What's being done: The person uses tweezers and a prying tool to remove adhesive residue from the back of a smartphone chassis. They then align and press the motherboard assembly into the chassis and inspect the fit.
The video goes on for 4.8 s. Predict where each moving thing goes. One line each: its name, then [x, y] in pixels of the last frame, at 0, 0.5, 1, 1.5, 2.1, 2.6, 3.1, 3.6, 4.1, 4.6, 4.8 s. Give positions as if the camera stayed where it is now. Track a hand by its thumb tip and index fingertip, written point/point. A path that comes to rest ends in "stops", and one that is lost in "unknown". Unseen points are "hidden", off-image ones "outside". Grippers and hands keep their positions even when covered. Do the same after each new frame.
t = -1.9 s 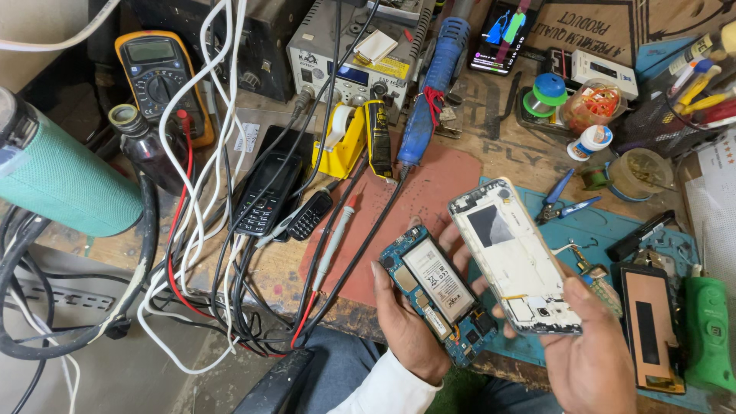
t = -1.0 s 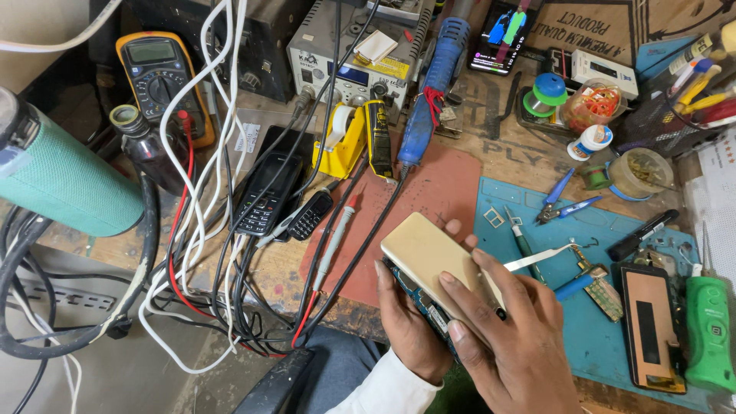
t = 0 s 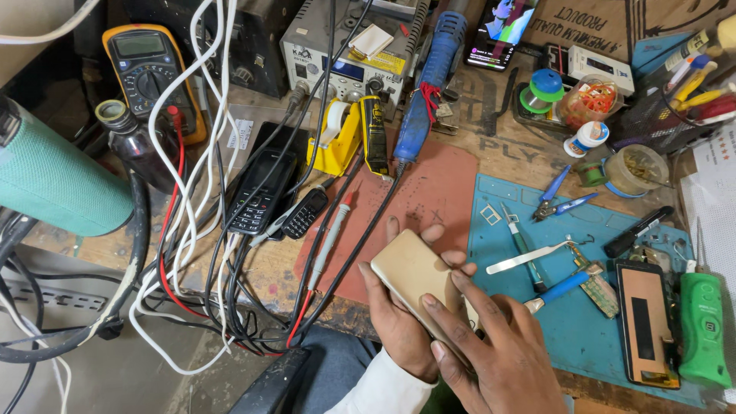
phone frame with motherboard and battery: [445, 314] [470, 322] [497, 330] [529, 337] [504, 341] [490, 336] [508, 320] [462, 295] [461, 299] [447, 287] [439, 285]
gold phone back housing: [428, 291] [433, 301] [504, 330] [545, 321] [514, 323] [497, 323] [508, 313] [462, 289] [461, 295] [446, 279] [439, 281]
left hand: [357, 266]/[397, 216] [361, 262]/[405, 229] [433, 275]/[446, 236] [458, 297]/[464, 265] [442, 288]/[449, 270] [420, 290]/[426, 271] [497, 329]/[504, 290] [452, 314]/[455, 274] [446, 309]/[449, 281] [418, 294]/[417, 271] [424, 297]/[418, 268]
right hand: [437, 347]/[427, 300] [466, 354]/[445, 326] [530, 369]/[535, 325] [561, 370]/[547, 330] [553, 375]/[539, 343] [560, 374]/[552, 343] [527, 331]/[534, 291] [486, 308]/[482, 267] [490, 310]/[488, 272] [489, 286]/[481, 256] [471, 281]/[472, 254]

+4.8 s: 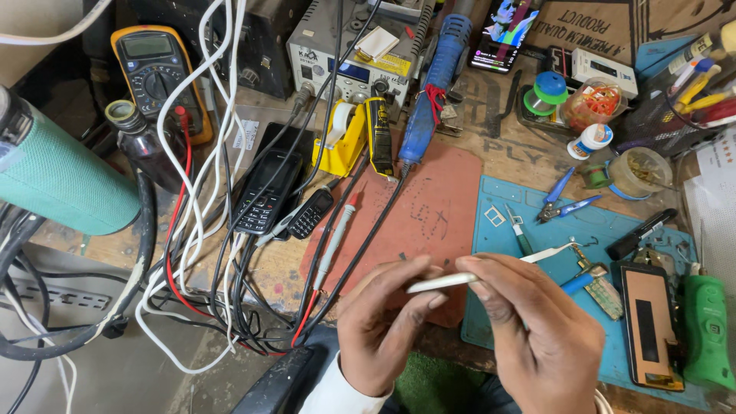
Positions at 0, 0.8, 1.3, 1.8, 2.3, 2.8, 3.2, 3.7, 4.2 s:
phone frame with motherboard and battery: [443, 286] [439, 282] [461, 278] [492, 293] [489, 302] [436, 280] [429, 284] [445, 281] [444, 291]
gold phone back housing: [443, 282] [437, 274] [452, 261] [492, 285] [489, 298] [436, 273] [429, 276] [445, 270] [444, 291]
left hand: [428, 298]/[422, 269] [411, 284]/[412, 266] [417, 289]/[412, 267] [471, 302]/[470, 263] [468, 308]/[467, 281] [421, 290]/[419, 253] [415, 284]/[419, 266] [412, 279]/[415, 262] [399, 279]/[402, 262]
right hand: [476, 283]/[477, 256] [488, 285]/[485, 264] [522, 280]/[504, 263] [523, 304]/[513, 264] [505, 305]/[507, 274] [478, 294]/[477, 266] [468, 301]/[458, 266] [497, 288]/[494, 264] [522, 288]/[509, 271]

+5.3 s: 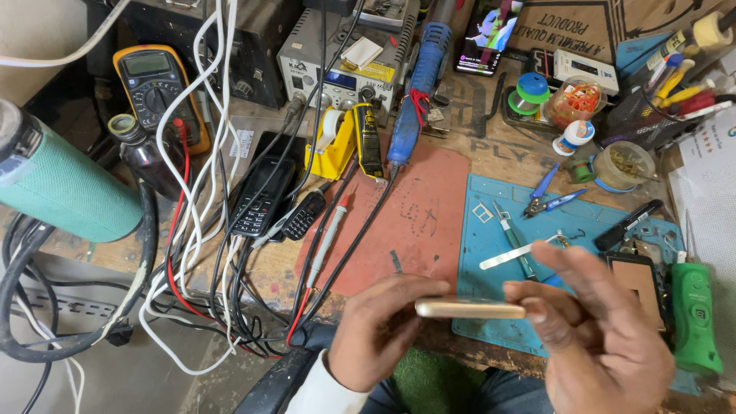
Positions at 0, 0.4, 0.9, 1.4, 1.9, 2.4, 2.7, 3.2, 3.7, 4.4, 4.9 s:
phone frame with motherboard and battery: [469, 315] [430, 287] [429, 287] [418, 281] [420, 280] [419, 278] [420, 277] [418, 278] [424, 261] [427, 251] [425, 246]
gold phone back housing: [469, 309] [430, 283] [429, 282] [418, 274] [418, 273] [417, 271] [417, 270] [416, 271] [424, 261] [427, 251] [425, 246]
left hand: [418, 316]/[433, 286] [432, 307]/[411, 256] [409, 290]/[410, 272] [410, 286]/[410, 268] [409, 283]/[410, 266] [410, 281]/[411, 263] [410, 279]/[408, 261] [404, 282]/[403, 257] [416, 280]/[427, 274] [425, 310]/[435, 304] [427, 306]/[412, 260]
right hand: [538, 304]/[558, 254] [469, 302]/[467, 271] [457, 293]/[456, 259] [459, 298]/[440, 268] [458, 294]/[440, 264] [457, 293]/[439, 266] [458, 292]/[440, 265] [457, 290]/[448, 262] [464, 293]/[461, 279] [468, 311]/[453, 300] [467, 307]/[467, 277]

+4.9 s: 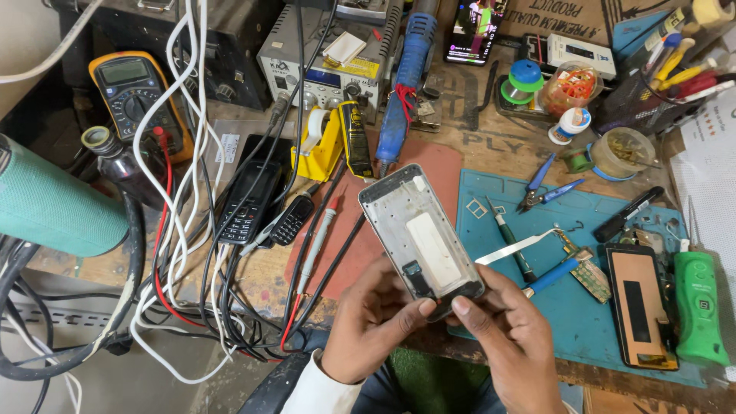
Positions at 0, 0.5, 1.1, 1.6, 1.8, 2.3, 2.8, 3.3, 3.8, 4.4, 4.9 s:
phone frame with motherboard and battery: [421, 244] [415, 274] [413, 277] [407, 263] [380, 224] [407, 228] [422, 232] [421, 230] [396, 221] stops
gold phone back housing: [421, 244] [415, 274] [413, 277] [407, 263] [390, 227] [421, 227] [431, 230] [429, 228] [410, 219] stops
two-slot SIM tray: [476, 208] [476, 208] [476, 208] [470, 205] [476, 192] [470, 202] [461, 192] [455, 196] hidden hidden hidden
left hand: [424, 305]/[408, 259] [417, 330]/[379, 233] [424, 328]/[398, 230] [425, 303]/[404, 227] [390, 212]/[396, 196] [411, 219]/[410, 203] [435, 232]/[421, 199] [436, 234]/[418, 197] [400, 216]/[392, 195] [389, 217]/[386, 203] [396, 216]/[391, 201]
right hand: [466, 303]/[466, 273] [459, 301]/[464, 267] [490, 222]/[495, 211] [471, 212]/[479, 204] [476, 209]/[488, 196] [468, 224]/[482, 206] [458, 218]/[472, 202] [449, 223]/[460, 205] [537, 183]/[541, 167] [501, 225]/[499, 213] [498, 224]/[507, 217]

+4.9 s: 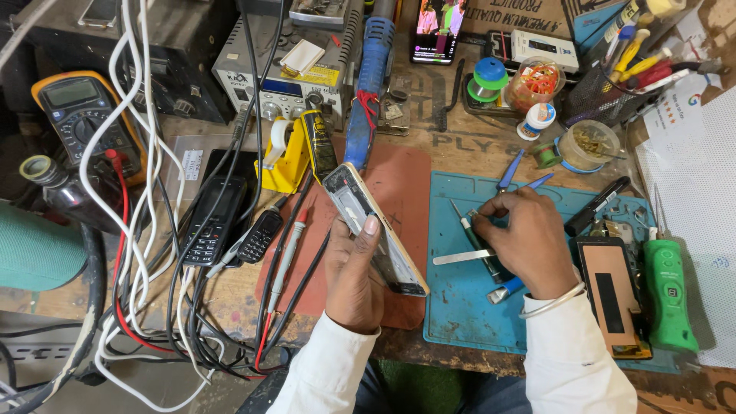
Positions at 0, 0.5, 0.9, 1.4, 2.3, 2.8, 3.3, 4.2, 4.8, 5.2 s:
phone frame with motherboard and battery: [374, 230] [384, 235] [392, 235] [392, 236] [398, 235] [397, 235] [401, 246] stops
gold phone back housing: [386, 227] [397, 231] [406, 230] [406, 231] [411, 232] [410, 232] [417, 241] stops
small single-slot SIM tray: [473, 215] [448, 219] [426, 228] [432, 229] [454, 229] [458, 231] [441, 250] [445, 243] [446, 245] [442, 250]
left hand: [372, 222]/[367, 206] [386, 230]/[378, 201] [400, 236]/[384, 202] [407, 237]/[389, 205] [411, 236]/[390, 202] [411, 236]/[390, 202] [409, 247]/[393, 204] [418, 248]/[394, 209] [422, 251]/[397, 209] [423, 257]/[400, 206]
right hand: [477, 221]/[485, 213] [458, 233]/[465, 209] [433, 242]/[446, 227] [438, 242]/[454, 230] [460, 240]/[464, 220] [461, 248]/[476, 230] [454, 261]/[460, 239] [456, 254]/[470, 239] [453, 258]/[468, 241] [446, 267]/[463, 249]

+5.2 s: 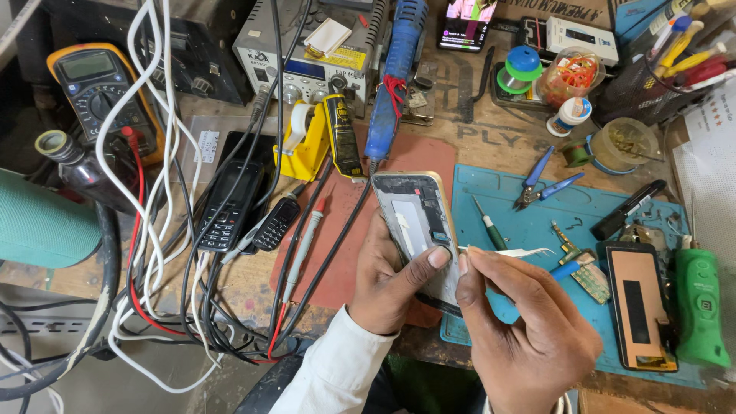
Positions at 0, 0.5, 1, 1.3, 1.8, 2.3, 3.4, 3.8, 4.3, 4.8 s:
phone frame with motherboard and battery: [419, 243] [413, 238] [411, 236] [411, 232] [409, 236] [382, 267] [322, 268] [350, 260] [412, 307] [400, 296]
gold phone back housing: [435, 238] [430, 233] [431, 232] [426, 230] [409, 236] [382, 267] [322, 268] [350, 260] [412, 307] [400, 296]
left hand: [441, 255]/[419, 200] [435, 249]/[416, 201] [431, 247]/[412, 205] [422, 235]/[404, 193] [321, 230]/[386, 195] [316, 251]/[361, 218] [309, 268]/[301, 220] [254, 279]/[328, 230] [309, 288]/[401, 281] [338, 274]/[385, 259]
right hand: [466, 266]/[486, 249] [449, 272]/[463, 242] [447, 276]/[465, 251] [464, 298]/[476, 286] [487, 310]/[496, 302] [461, 320]/[468, 314] [460, 324]/[470, 319] [452, 339]/[463, 298] [464, 242]/[461, 220] [426, 346]/[464, 291]

